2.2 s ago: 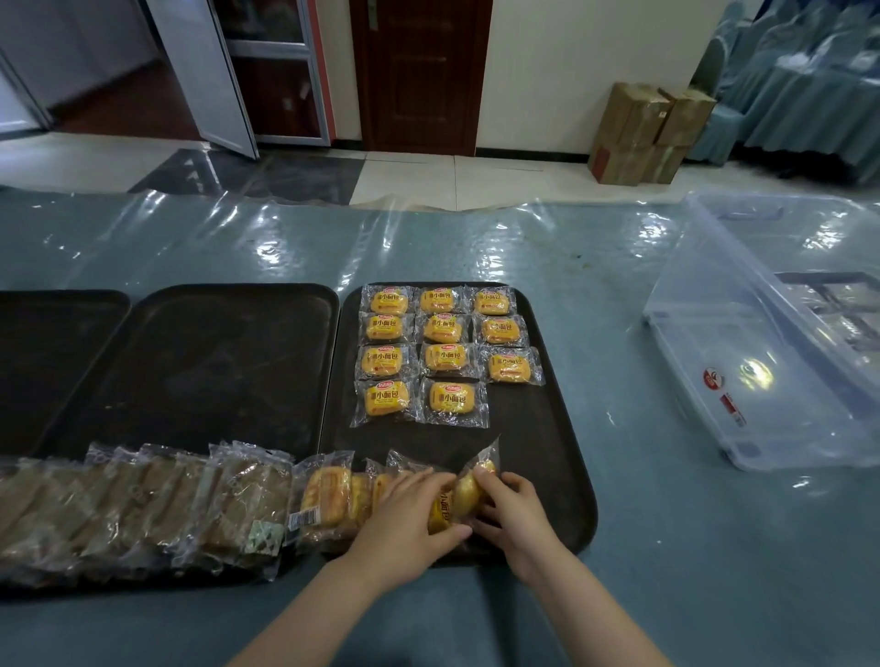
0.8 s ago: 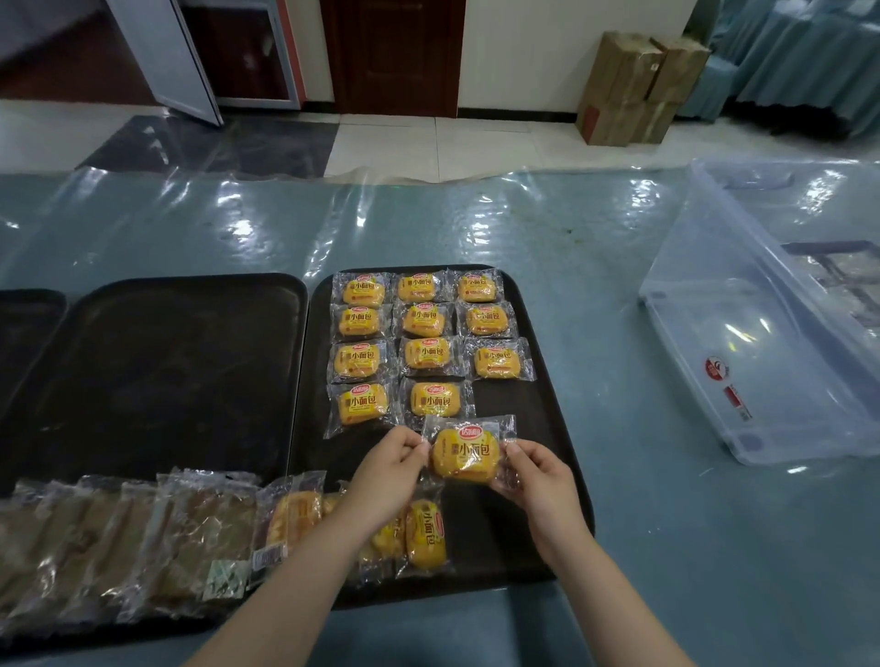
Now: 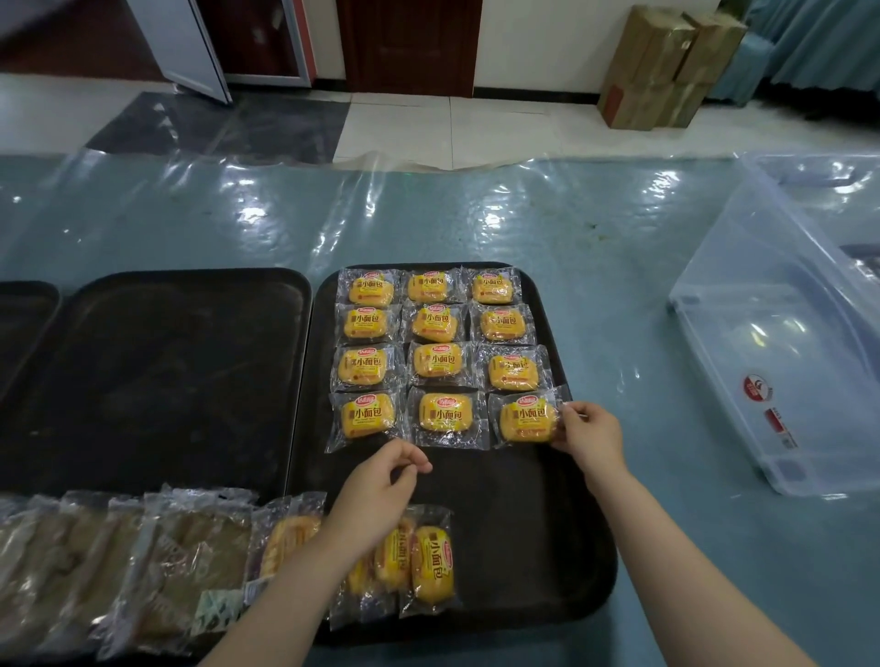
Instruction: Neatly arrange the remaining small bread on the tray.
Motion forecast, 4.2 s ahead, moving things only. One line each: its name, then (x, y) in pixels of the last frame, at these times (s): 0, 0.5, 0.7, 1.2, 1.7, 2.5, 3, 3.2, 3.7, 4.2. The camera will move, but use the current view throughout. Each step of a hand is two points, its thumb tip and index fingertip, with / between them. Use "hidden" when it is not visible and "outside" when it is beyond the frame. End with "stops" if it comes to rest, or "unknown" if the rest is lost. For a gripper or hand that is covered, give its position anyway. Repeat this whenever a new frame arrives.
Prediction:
wrapped small yellow bread: (432, 562) (432, 562) (432, 562) (432, 562) (430, 558) (445, 544) (429, 541) (435, 534) (454, 522) (492, 501)
left hand: (415, 466)/(429, 462) (416, 473)/(433, 466) (416, 477)/(432, 469) (396, 503)/(411, 478) (387, 530)/(406, 493) (408, 539)/(405, 491) (411, 527)/(411, 516) (404, 519)/(405, 517) (411, 515)/(416, 514) (443, 494)/(455, 497)
right hand: (567, 409)/(558, 411) (552, 415)/(565, 403) (550, 420)/(563, 408) (517, 476)/(522, 436) (433, 550)/(448, 517) (436, 571)/(452, 503) (444, 579)/(416, 516) (437, 579)/(439, 500) (497, 526)/(480, 520) (533, 496)/(515, 495)

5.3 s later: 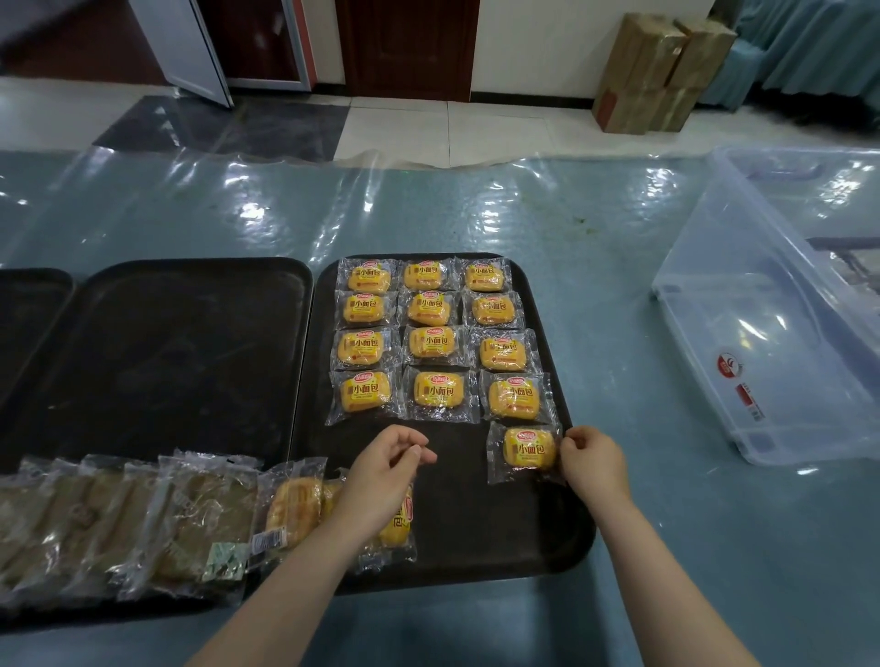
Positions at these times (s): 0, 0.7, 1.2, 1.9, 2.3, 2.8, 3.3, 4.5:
wrapped small yellow bread: (396, 520) (395, 508) (396, 504) (407, 497) (411, 490) (411, 484) (428, 463) (440, 447)
left hand: (416, 448)/(427, 442) (370, 468)/(383, 450) (365, 490)/(366, 453) (352, 506)/(368, 471) (355, 481)/(376, 472) (373, 473)/(376, 476) (382, 455)/(387, 458) (402, 436)/(393, 461)
right hand: (570, 439)/(566, 434) (494, 473)/(488, 458) (398, 518)/(413, 497) (381, 541)/(411, 493) (414, 532)/(414, 466) (430, 516)/(411, 457) (461, 472)/(465, 455) (475, 427)/(482, 435)

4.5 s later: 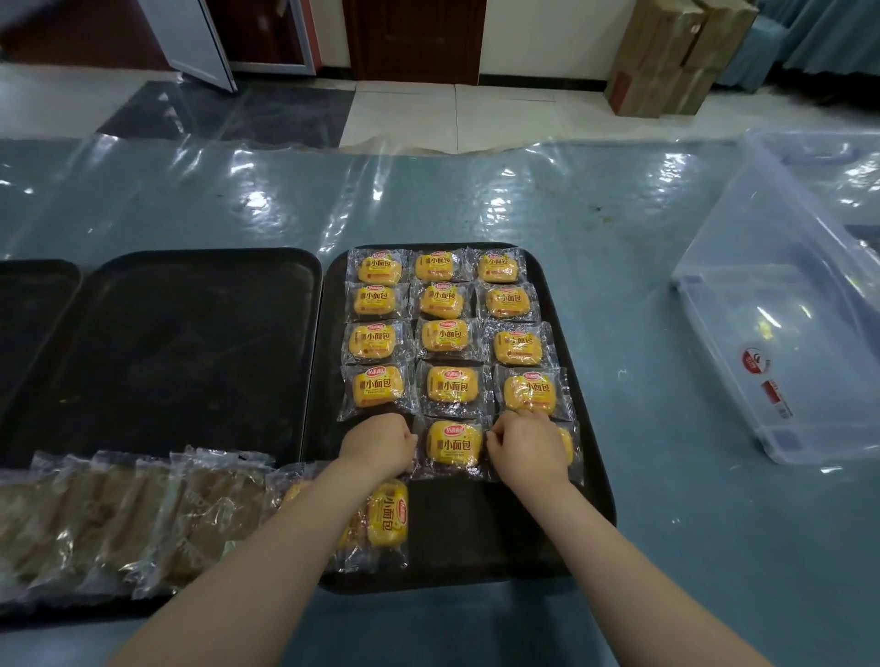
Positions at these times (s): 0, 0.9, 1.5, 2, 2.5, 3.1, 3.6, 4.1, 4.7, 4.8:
wrapped small yellow bread: (388, 513) (388, 513) (385, 521) (383, 525) (374, 478) (375, 438) stops
left hand: (416, 432)/(407, 458) (395, 449)/(388, 459) (375, 471)/(379, 479) (363, 483)/(366, 486) (333, 451)/(333, 454) (332, 432)/(323, 444) (334, 433)/(325, 441) (331, 440)/(327, 433) (342, 434)/(326, 437) (341, 437)/(326, 443)
right hand: (490, 424)/(497, 432) (473, 455)/(468, 449) (442, 527)/(437, 517) (414, 549)/(416, 533) (406, 511)/(398, 521) (421, 434)/(418, 449) (416, 433)/(417, 441) (414, 428)/(422, 431) stops

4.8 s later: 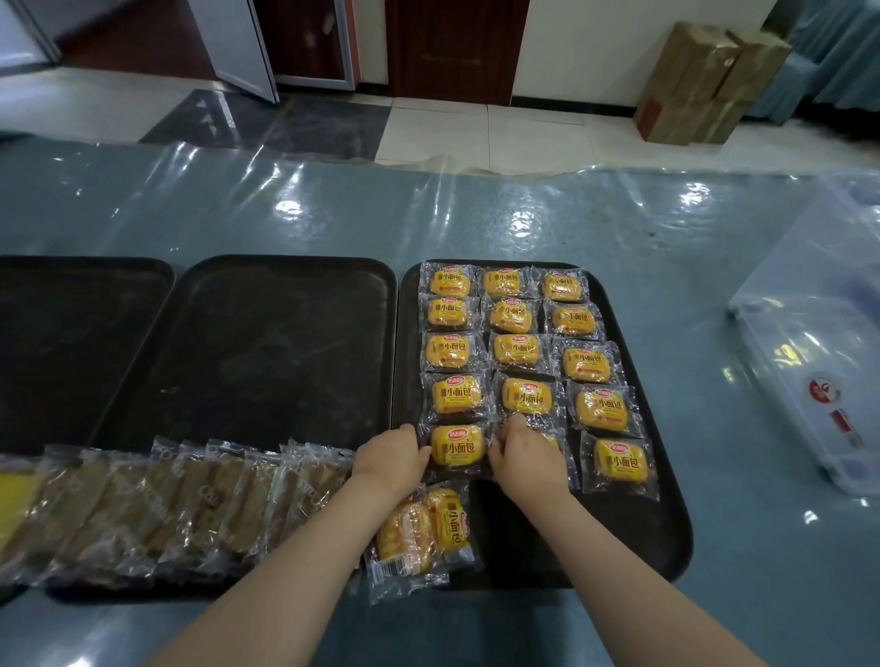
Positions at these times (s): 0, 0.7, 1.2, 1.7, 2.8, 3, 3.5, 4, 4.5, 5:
wrapped small yellow bread: (406, 538) (408, 554) (408, 576) (492, 574) (685, 559) (674, 551) (654, 541) (648, 536) (644, 537) (634, 534)
left hand: (430, 440)/(413, 445) (422, 491)/(417, 460) (409, 495)/(419, 480) (454, 502)/(459, 502) (609, 545)/(612, 552) (599, 541)/(609, 556) (596, 538)/(602, 566) (596, 538)/(587, 558) (615, 539)/(602, 488) (606, 546)/(612, 496)
right hand: (496, 435)/(507, 436) (462, 531)/(464, 528) (457, 548)/(457, 550) (529, 566)/(526, 542) (689, 556)/(695, 571) (684, 542)/(684, 561) (670, 527)/(679, 546) (670, 521)/(682, 534) (656, 509)/(642, 466) (636, 497)/(621, 458)

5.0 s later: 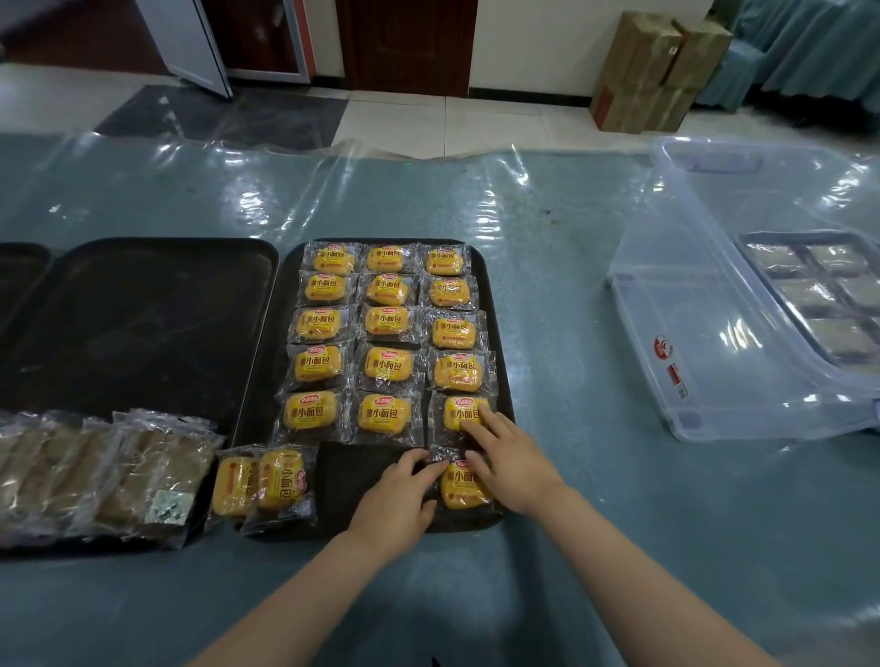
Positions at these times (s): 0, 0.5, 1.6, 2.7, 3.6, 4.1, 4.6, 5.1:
wrapped small yellow bread: (282, 479) (282, 479) (280, 481) (290, 475) (353, 491) (366, 483) (368, 478) (360, 481)
left hand: (436, 496)/(448, 450) (421, 485)/(429, 446) (271, 470)/(267, 433) (281, 482)/(279, 455) (320, 489)/(328, 493) (338, 482)/(334, 495) (342, 477)/(334, 491) (326, 476)/(315, 488)
right hand: (466, 449)/(464, 415) (459, 451)/(462, 418) (304, 507)/(321, 494) (335, 486)/(343, 483) (405, 484)/(404, 486) (417, 466)/(418, 468) (417, 462)/(425, 459) (389, 464)/(395, 461)

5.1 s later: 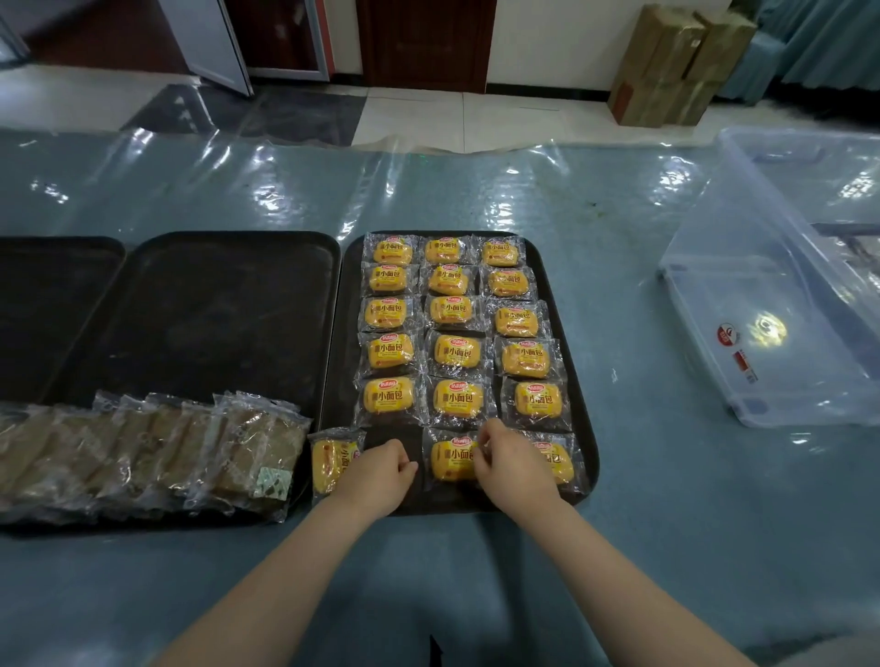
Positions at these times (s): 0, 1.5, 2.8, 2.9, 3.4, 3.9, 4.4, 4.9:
wrapped small yellow bread: (333, 465) (340, 491) (373, 474) (375, 472) (382, 468) (384, 463) (378, 463) (371, 467)
left hand: (414, 456)/(405, 467) (344, 450)/(333, 419) (333, 443)/(328, 461) (336, 443)/(329, 463) (341, 445)/(335, 460) (340, 440)/(336, 455) (349, 446)/(336, 464) (328, 457)/(337, 428)
right hand: (475, 445)/(480, 442) (369, 498)/(374, 476) (414, 456)/(416, 471) (416, 454)/(418, 466) (418, 444)/(425, 447) (418, 444)/(425, 438) (406, 454)/(411, 441) (371, 469)/(378, 436)

